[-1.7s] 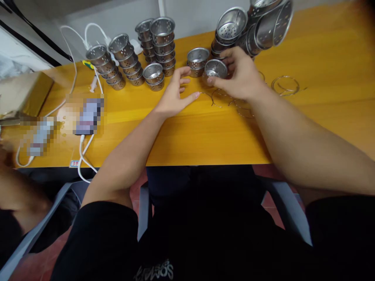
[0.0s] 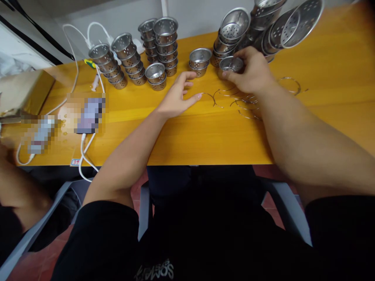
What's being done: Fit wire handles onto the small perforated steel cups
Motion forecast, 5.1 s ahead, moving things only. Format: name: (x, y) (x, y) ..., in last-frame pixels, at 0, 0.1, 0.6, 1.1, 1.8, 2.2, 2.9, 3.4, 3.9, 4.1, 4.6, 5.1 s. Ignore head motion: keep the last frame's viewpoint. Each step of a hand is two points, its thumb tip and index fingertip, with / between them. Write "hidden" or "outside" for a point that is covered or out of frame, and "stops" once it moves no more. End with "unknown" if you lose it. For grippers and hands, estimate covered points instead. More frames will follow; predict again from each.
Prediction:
small perforated steel cup: (200, 60) (200, 60) (200, 60) (203, 58) (191, 76) (190, 78) (205, 59) (203, 67) (196, 75) stops
small perforated steel cup: (199, 72) (199, 72) (199, 72) (200, 68) (188, 85) (184, 86) (185, 78) (181, 77) stops
left hand: (198, 95)/(196, 78) (198, 95)/(197, 78) (197, 96)/(196, 79) (196, 96)/(195, 79) (195, 90)/(189, 67) (193, 92)/(189, 73) (185, 88)/(180, 65) (188, 85)/(180, 58) (197, 88)/(192, 56) (198, 88)/(194, 56) (196, 91)/(192, 61) (196, 92)/(191, 60)
right hand: (222, 79)/(228, 61) (223, 78)/(229, 60) (220, 74)/(222, 60) (195, 87)/(195, 64) (187, 90)/(189, 81) (188, 90)/(192, 87) (203, 73)/(201, 71) (205, 74)/(201, 75) (242, 71)/(245, 76) unknown

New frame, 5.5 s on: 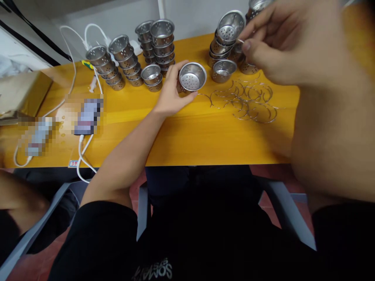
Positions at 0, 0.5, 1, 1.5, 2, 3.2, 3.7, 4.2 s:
small perforated steel cup: (192, 79) (192, 86) (192, 87) (194, 88) (196, 88) (195, 89) (193, 85) (190, 85)
curved wire handle: (240, 41) (220, 68) (204, 72) (202, 75) (199, 76) (198, 92) (198, 86) (192, 89)
left hand: (196, 92)/(189, 60) (202, 95)/(194, 74) (199, 101)/(190, 76) (200, 104)/(191, 76) (202, 105)/(192, 75) (201, 100)/(196, 80) (198, 95)/(191, 74) (197, 93)/(189, 73)
right hand: (230, 54)/(240, 50) (206, 75)/(220, 67) (196, 79)/(208, 77) (193, 79)/(206, 80) (195, 83)/(203, 80) (193, 96)/(206, 90) (198, 81)/(202, 77) (202, 92)/(200, 91)

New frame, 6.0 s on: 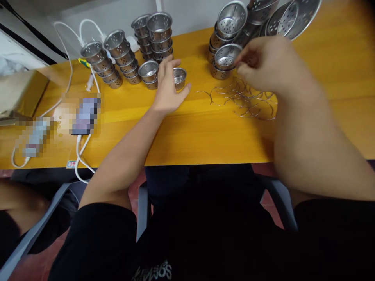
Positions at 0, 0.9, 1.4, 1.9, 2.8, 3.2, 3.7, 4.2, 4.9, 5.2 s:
small perforated steel cup: (179, 78) (180, 80) (188, 77) (194, 78) (203, 84) (204, 85) (205, 85) (200, 82) (201, 84) (195, 81)
curved wire handle: hidden (229, 95) (227, 73) (210, 63) (200, 79) (198, 82) (197, 86) (197, 84) (198, 87) (197, 81)
left hand: (188, 85)/(180, 64) (183, 86)/(173, 65) (191, 88)/(182, 65) (193, 91)/(189, 68) (205, 101)/(195, 78) (203, 106)/(196, 78) (204, 107)/(197, 78) (200, 91)/(194, 80) (199, 100)/(195, 80) (197, 94)/(190, 74)
right hand: (238, 70)/(229, 69) (233, 96)/(238, 96) (227, 71)/(224, 71) (206, 64)/(207, 66) (196, 77)/(203, 80) (196, 80)/(204, 81) (191, 78)/(205, 79) (202, 83)/(205, 83) (193, 86)/(206, 84) (195, 77)/(203, 75)

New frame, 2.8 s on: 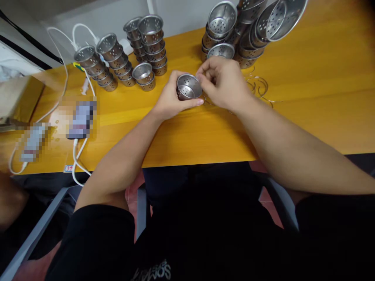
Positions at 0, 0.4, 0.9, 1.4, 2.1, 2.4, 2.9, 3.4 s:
small perforated steel cup: (189, 87) (190, 88) (191, 89) (185, 85) (187, 87) (185, 83) (185, 84) (209, 46)
curved wire handle: (193, 80) (191, 83) (190, 87) (188, 86) (189, 88) (190, 83) (187, 88) hidden
left hand: (199, 101)/(188, 79) (197, 106)/(190, 79) (198, 107)/(190, 79) (193, 92)/(188, 81) (193, 100)/(189, 81) (191, 95)/(184, 75) (189, 102)/(185, 74) (188, 88)/(181, 68)
right hand: (189, 78)/(196, 81) (189, 81)/(196, 82) (184, 80)/(197, 80) (191, 86)/(197, 85) (184, 88)/(199, 85) (186, 79)/(195, 77) (186, 99)/(192, 94) (208, 64)/(209, 58)

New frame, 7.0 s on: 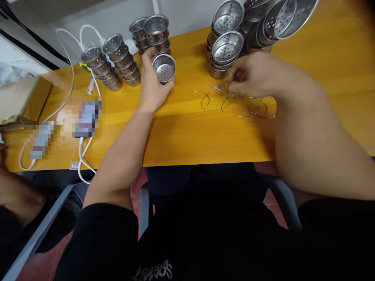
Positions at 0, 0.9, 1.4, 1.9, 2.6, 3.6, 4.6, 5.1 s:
small perforated steel cup: (164, 69) (186, 78) (184, 79) (187, 79) (188, 82) (197, 87) (191, 87) (189, 82)
curved wire handle: (224, 86) (210, 81) (208, 72) (208, 69) (202, 72) (200, 79) (193, 90) (192, 84)
left hand: (176, 85)/(179, 55) (200, 88)/(183, 60) (198, 90)/(186, 63) (196, 92)/(192, 61) (198, 95)/(189, 70) (205, 105)/(197, 75) (195, 100)/(195, 81) (194, 91)/(190, 73)
right hand: (230, 88)/(228, 86) (205, 81)/(202, 79) (199, 74)/(208, 76) (199, 74)/(211, 75) (193, 73)/(207, 77) (190, 77)/(202, 79) (188, 96)/(201, 88) (193, 81)/(197, 82)

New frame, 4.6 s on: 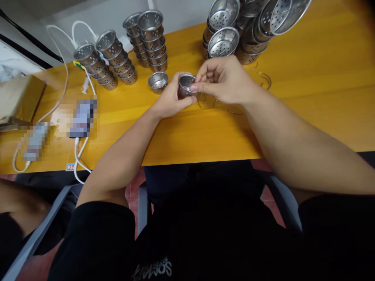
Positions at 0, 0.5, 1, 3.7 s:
small perforated steel cup: (187, 85) (185, 80) (185, 80) (224, 37)
left hand: (191, 98)/(191, 79) (190, 89)/(186, 71) (191, 90)/(186, 70) (173, 88)/(160, 68)
right hand: (183, 95)/(196, 86) (188, 79)/(193, 80) (189, 90)/(179, 88) (220, 93)/(214, 86)

